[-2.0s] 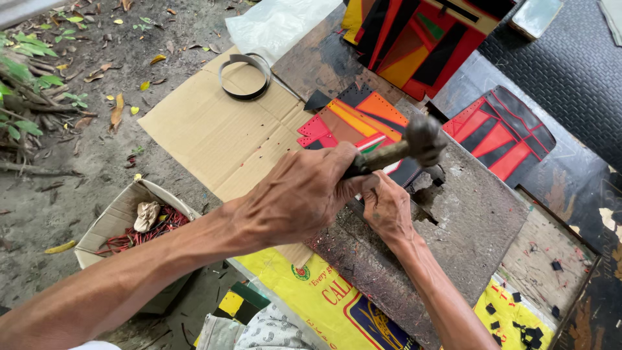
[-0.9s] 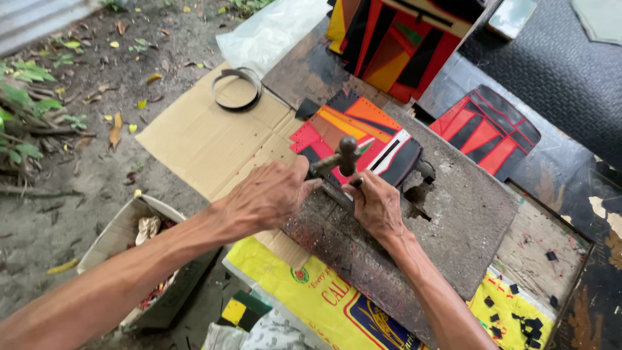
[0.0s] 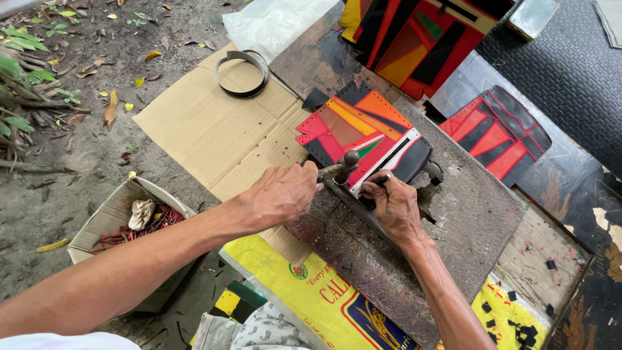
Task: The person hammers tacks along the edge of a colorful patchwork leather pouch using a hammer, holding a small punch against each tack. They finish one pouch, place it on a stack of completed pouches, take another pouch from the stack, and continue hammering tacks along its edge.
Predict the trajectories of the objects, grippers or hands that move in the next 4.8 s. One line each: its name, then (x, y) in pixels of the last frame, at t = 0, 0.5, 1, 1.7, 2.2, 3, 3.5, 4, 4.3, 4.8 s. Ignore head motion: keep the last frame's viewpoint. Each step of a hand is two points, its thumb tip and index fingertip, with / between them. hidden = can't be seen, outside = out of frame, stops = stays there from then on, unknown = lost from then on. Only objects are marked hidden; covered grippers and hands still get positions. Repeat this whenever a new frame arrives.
ball-peen hammer with wooden handle: (327, 173) (331, 170) (366, 167) (389, 156) (420, 116) (328, 176) stops
left hand: (321, 188)/(301, 182) (327, 184)/(307, 176) (358, 183)/(335, 171) (368, 178)/(347, 169) (398, 157)/(373, 150) (321, 191)/(304, 185) stops

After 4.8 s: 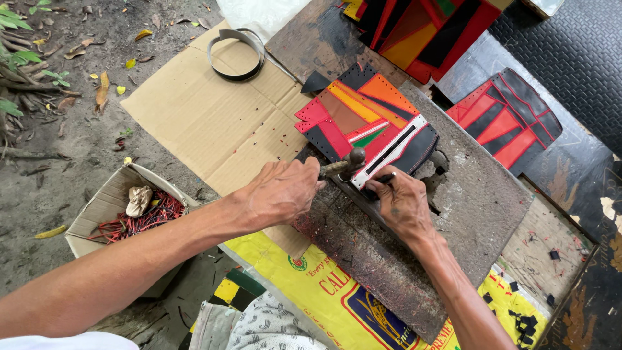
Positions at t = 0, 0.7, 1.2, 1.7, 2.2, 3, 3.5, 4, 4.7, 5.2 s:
ball-peen hammer with wooden handle: (329, 169) (399, 155) (385, 163) (378, 173) (337, 178) (335, 176) (337, 176) (338, 176) (346, 173) (401, 158)
small dark metal punch: (382, 180) (383, 184) (381, 184) (380, 183) (391, 178) (393, 184) (388, 189) (392, 183) (387, 187) (387, 195)
left hand: (322, 186)/(303, 179) (379, 182)/(352, 171) (372, 189)/(346, 175) (381, 184)/(354, 175) (332, 193)/(310, 186) (327, 192)/(308, 184) (328, 193)/(311, 184) (330, 193)/(312, 185) (337, 186)/(317, 180) (380, 192)/(352, 179)
right hand: (372, 181)/(373, 178) (374, 184)/(375, 179) (371, 186)/(376, 182) (369, 186)/(376, 181) (378, 178)/(384, 182) (385, 185)/(387, 185) (374, 190)/(381, 189) (378, 185)/(387, 185) (376, 189)/(382, 188) (377, 190)/(383, 189)

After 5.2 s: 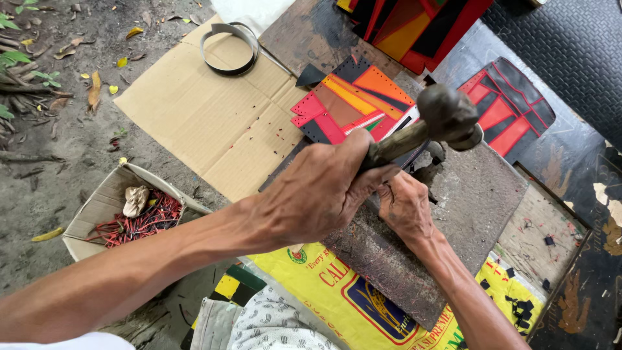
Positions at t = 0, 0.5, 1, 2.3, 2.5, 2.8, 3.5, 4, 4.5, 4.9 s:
ball-peen hammer with wooden handle: (397, 144) (374, 175) (370, 175) (337, 167) (336, 167) (337, 169) (405, 129) (374, 176) (415, 146) (349, 171)
small dark metal punch: (384, 184) (386, 182) hidden (390, 172) (390, 171) (390, 174) (388, 175) (388, 178) stops
left hand: (377, 177)/(349, 167) (373, 192)/(350, 179) (368, 194)/(342, 190) (331, 183)/(311, 177) (330, 182)/(311, 177) (331, 182)/(313, 176) (397, 154)/(367, 148) (368, 187)/(347, 180) (404, 172)/(374, 161) (343, 191)/(320, 186)

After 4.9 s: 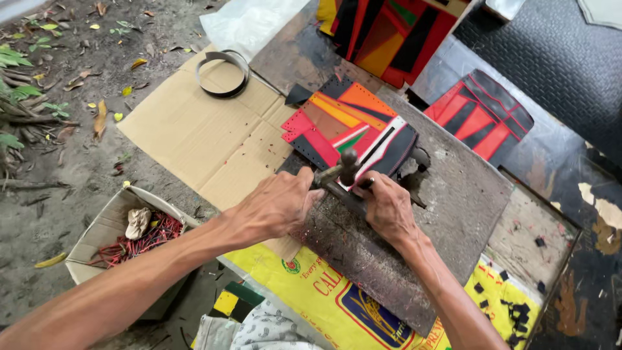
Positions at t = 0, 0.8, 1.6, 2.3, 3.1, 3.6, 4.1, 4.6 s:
ball-peen hammer with wooden handle: (325, 176) (328, 238) (328, 232) stops
small dark metal punch: (364, 184) (432, 187) (423, 172) (436, 166) (476, 159) (466, 162) (473, 159) (491, 153)
patchwork leather pouch with white zipper strip: (349, 133) (349, 133) (369, 106) (374, 94) (391, 158) (391, 161) (394, 160) (415, 155)
left hand: (318, 194)/(298, 190) (337, 247)/(345, 229) (376, 185)/(385, 142) (379, 125)/(394, 104) (377, 107)/(383, 94) (348, 59)/(388, 90) (359, 61)/(396, 90) (412, 91)/(419, 90)
right hand: (359, 189)/(361, 183) (425, 186)/(418, 185) (416, 173)/(409, 172) (439, 162)/(433, 159) (452, 163)/(459, 153) (452, 166)/(454, 156) (464, 163)/(463, 155) (484, 154)/(479, 154)

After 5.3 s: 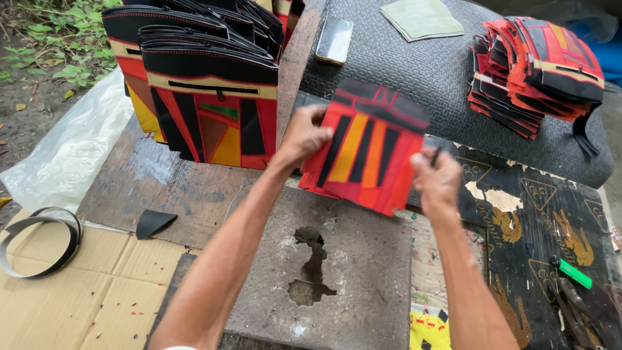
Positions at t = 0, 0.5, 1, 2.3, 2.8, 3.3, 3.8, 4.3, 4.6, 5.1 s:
ball-peen hammer with wooden handle: outside outside outside outside outside outside (170, 317) (177, 312) (172, 306) (176, 295)
small dark metal punch: (434, 157) (411, 184) (382, 192) (314, 285) (335, 299) (336, 330) (334, 322) (317, 327) outside outside
patchwork leather pouch with white zipper strip: (367, 148) (356, 157) stops
patchwork leather pouch with cream zipper strip: (216, 109) (216, 109) (216, 109) (254, 243) (280, 273) (269, 322) (270, 308) (257, 318) (239, 327) (230, 330)
left hand: (336, 130)/(343, 112) (324, 171)/(311, 153) (271, 166)/(265, 150) (109, 331)/(113, 288) outside outside outside/(161, 328) outside/(161, 330) outside/(146, 339) outside/(146, 334)
right hand: (415, 156)/(420, 150) (392, 187)/(401, 183) (366, 185)/(366, 188) (315, 267)/(305, 264) (311, 306)/(322, 281) (310, 337)/(322, 309) (311, 324)/(326, 309) (316, 326)/(310, 327) outside outside

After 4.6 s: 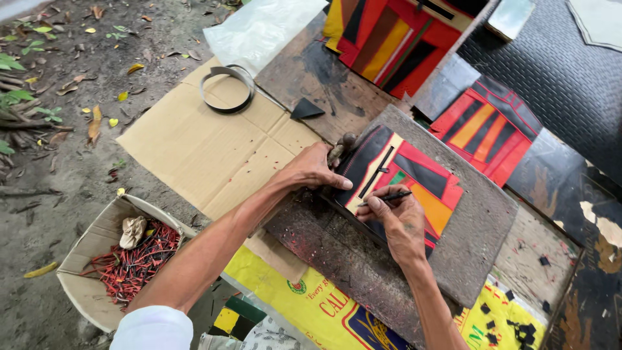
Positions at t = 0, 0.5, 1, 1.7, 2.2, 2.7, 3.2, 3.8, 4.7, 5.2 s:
ball-peen hammer with wooden handle: (316, 170) (321, 165) (319, 143) (321, 167) (357, 152) (346, 155) (367, 106) (342, 149) (317, 181) (315, 179)
small dark metal punch: (391, 197) (360, 187) (360, 184) (360, 184) (357, 185) (349, 184) (347, 185) (348, 188) (352, 187) (362, 186)
left hand: (346, 188)/(329, 169) (340, 182)/(329, 166) (338, 150)/(324, 149) (326, 182)/(305, 177) (349, 178)/(329, 172) (342, 178)/(315, 175) (356, 146)/(336, 145) (344, 173)/(318, 174) (310, 200)/(292, 196) (309, 201)/(292, 195)
right hand: (375, 198)/(379, 194) (350, 185)/(354, 187) (350, 184)/(351, 188) (349, 185)/(351, 186) (339, 188)/(345, 189) (337, 188)/(340, 187) (337, 188)/(342, 188) (337, 189)/(345, 189) (342, 186)/(349, 190) (352, 188)/(352, 192)

